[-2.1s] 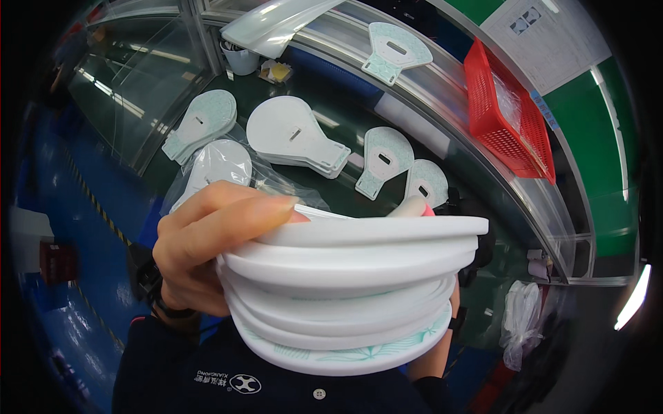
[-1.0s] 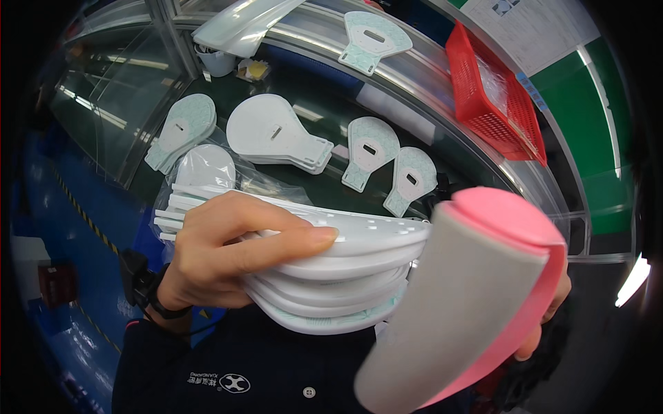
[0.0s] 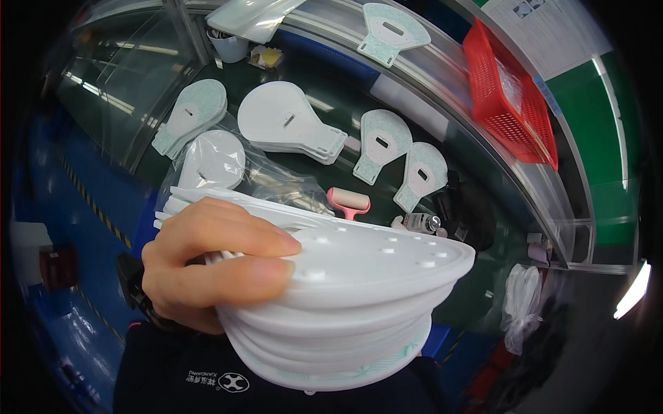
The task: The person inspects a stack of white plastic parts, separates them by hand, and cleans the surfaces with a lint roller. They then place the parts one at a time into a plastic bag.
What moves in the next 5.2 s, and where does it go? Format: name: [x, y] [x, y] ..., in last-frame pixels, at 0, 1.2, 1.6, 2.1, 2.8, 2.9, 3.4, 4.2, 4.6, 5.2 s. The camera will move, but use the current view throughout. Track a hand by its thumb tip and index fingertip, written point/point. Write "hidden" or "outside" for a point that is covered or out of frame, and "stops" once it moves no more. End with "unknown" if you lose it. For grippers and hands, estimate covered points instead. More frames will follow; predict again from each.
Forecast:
stack of white plastic parts with green leaf pattern: [337, 292] [352, 268] [360, 273] [355, 277] [363, 289] [368, 278] [390, 279] [397, 286] [378, 288] [384, 293]
small tan rubber piece: hidden [516, 252] [432, 322] [398, 251] [383, 221] stops
left hand: [297, 301]/[287, 269] [317, 274]/[332, 241] [322, 295]/[334, 269] [313, 300]/[332, 283] [318, 289]/[305, 231] [323, 286]/[309, 227] [335, 295]/[300, 194] [354, 274]/[320, 194] [263, 224]/[248, 134] [255, 231]/[285, 175]
right hand: [353, 220]/[351, 223] [517, 238]/[514, 216] [421, 321]/[480, 284] [411, 311]/[446, 286] [408, 218]/[415, 204] [408, 229]/[409, 200] [459, 209]/[439, 157] [483, 211]/[480, 159] [474, 229]/[489, 176] [453, 288]/[501, 178]

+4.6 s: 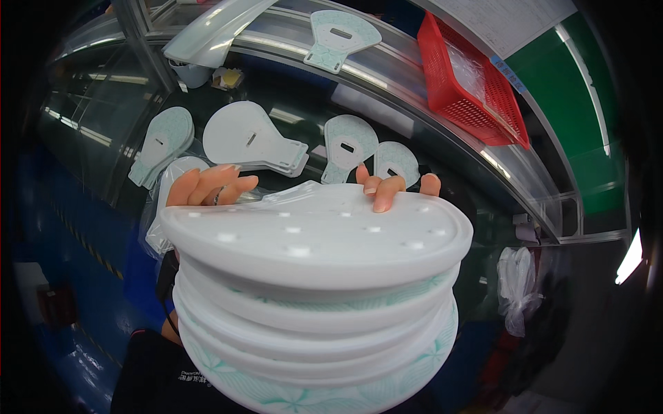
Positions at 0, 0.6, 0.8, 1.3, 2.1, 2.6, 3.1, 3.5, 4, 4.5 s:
stack of white plastic parts with green leaf pattern: [316, 295] [318, 299] [319, 300] [316, 295] [324, 268] [265, 232] [270, 275] [280, 281] [287, 292] [286, 299]
small tan rubber piece: [351, 226] [351, 226] [351, 226] [351, 226] [351, 226] [351, 226] [357, 253] [371, 321] hidden hidden
left hand: [207, 245]/[185, 167] [203, 252]/[219, 200] [200, 250]/[219, 198] [186, 221]/[230, 172] [290, 258]/[268, 196] [209, 234]/[176, 191] [244, 291]/[220, 233] [273, 289]/[236, 251] [279, 304]/[246, 266] [272, 315]/[245, 276]
right hand: [424, 224]/[433, 167] [397, 289]/[443, 168] [394, 282]/[445, 175] [379, 271]/[433, 191] [354, 277]/[389, 200] [353, 219]/[358, 217] [378, 212]/[382, 212] [375, 306]/[420, 268] [354, 320]/[378, 295] [366, 316]/[387, 294]

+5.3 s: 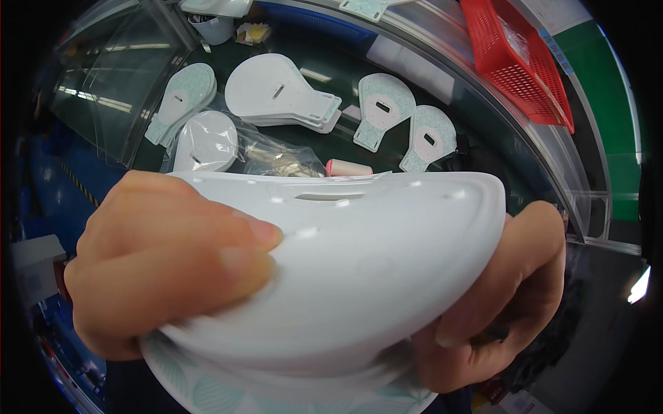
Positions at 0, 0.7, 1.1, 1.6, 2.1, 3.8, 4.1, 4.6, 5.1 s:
stack of white plastic parts with green leaf pattern: [326, 290] [292, 291] [293, 292] [314, 293] [327, 313] [362, 285] [370, 288] [350, 305] [370, 371]
left hand: [251, 311]/[225, 253] [221, 287]/[197, 211] [251, 298]/[197, 210] [261, 352]/[245, 249] [212, 296]/[200, 249] [41, 280]/[78, 249] [134, 263]/[139, 269] [152, 262]/[141, 248] [234, 391]/[270, 405]
right hand: [416, 340]/[463, 269] [426, 175]/[429, 165] [393, 271]/[428, 150] [386, 275]/[454, 186] [466, 253]/[506, 211] [425, 292]/[497, 230] [464, 285]/[517, 226] [408, 308]/[476, 238] [378, 331]/[443, 262]

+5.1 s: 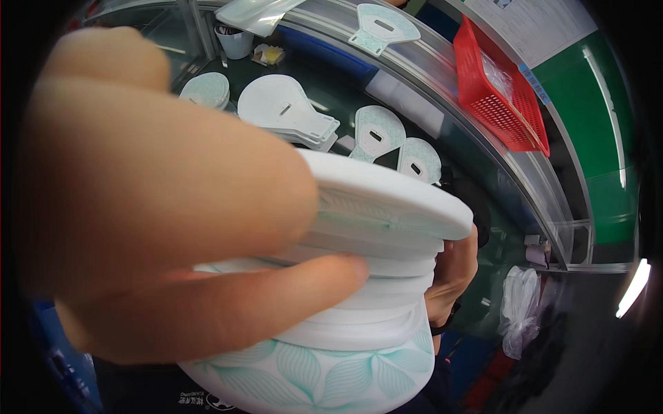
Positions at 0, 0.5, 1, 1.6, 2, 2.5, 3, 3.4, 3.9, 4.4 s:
stack of white plastic parts with green leaf pattern: [357, 295] [365, 275] [365, 266] [378, 263] [340, 240] [337, 232] [346, 227] [371, 108] [377, 107] [377, 143]
left hand: [223, 315]/[265, 300] [305, 256]/[341, 231] [278, 273]/[350, 258] [301, 254]/[331, 243] [111, 135]/[124, 128] [149, 244]/[150, 247] [163, 227]/[144, 177] [278, 182]/[294, 127] [296, 154]/[284, 103] [281, 120]/[281, 91]
right hand: [362, 285]/[414, 206] [364, 278]/[426, 205] [368, 297]/[429, 215] [364, 282]/[419, 206] [382, 273]/[446, 198] [391, 251]/[447, 200] [420, 239]/[460, 182] [429, 179]/[450, 139] [418, 184]/[425, 141] [406, 180]/[406, 141]

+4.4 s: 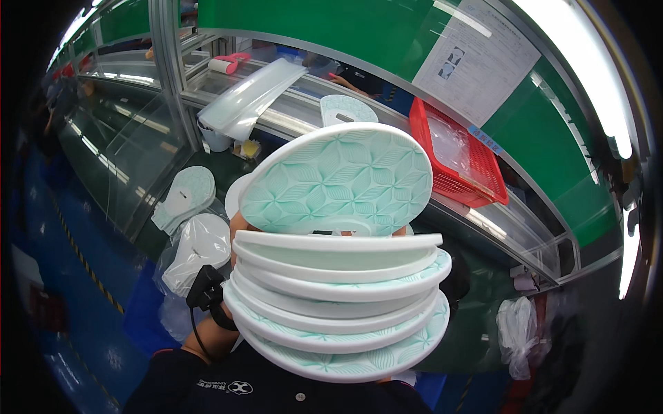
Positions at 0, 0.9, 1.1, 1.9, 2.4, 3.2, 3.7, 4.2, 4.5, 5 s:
stack of white plastic parts with green leaf pattern: [340, 254] [349, 306] [349, 302] [366, 306] [349, 308] [275, 267] [281, 300] [275, 304] [284, 307] [289, 307]
pink lint roller: hidden hidden hidden hidden hidden hidden [430, 279] [472, 229] [397, 233] [385, 226]
left hand: [267, 249]/[264, 217] [312, 282]/[299, 239] [312, 282]/[298, 239] [330, 315]/[327, 260] [280, 295]/[291, 261] [203, 254]/[196, 241] [240, 306]/[236, 255] [226, 285]/[205, 259] [224, 306]/[221, 259] [232, 315]/[226, 262]
right hand: [366, 276]/[364, 243] [413, 257]/[402, 232] [407, 255]/[395, 232] [405, 249]/[394, 239] [399, 264]/[392, 255] [316, 302]/[322, 302] [476, 284]/[426, 281] [449, 284]/[447, 275] [378, 300]/[390, 256] [363, 309]/[385, 262]

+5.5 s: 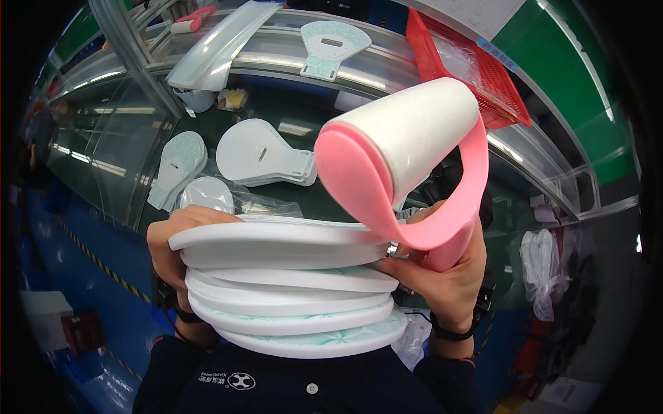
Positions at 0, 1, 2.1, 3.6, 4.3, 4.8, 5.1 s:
stack of white plastic parts with green leaf pattern: [290, 285] [300, 272] [303, 271] [256, 187] [273, 261] [313, 291] [308, 294]
pink lint roller: [409, 166] [415, 163] [458, 253] [324, 276] [331, 235] [335, 213] [335, 213]
left hand: [226, 274]/[221, 234] [230, 253]/[216, 210] [267, 272]/[264, 255] [164, 223]/[123, 177] [146, 249]/[149, 208] [198, 283]/[189, 256] [200, 299]/[184, 281]
right hand: [379, 272]/[413, 206] [384, 264]/[415, 218] [530, 266]/[486, 245] [365, 252]/[364, 268] [348, 247]/[359, 232] [329, 228]/[331, 212] [338, 230]/[335, 213]

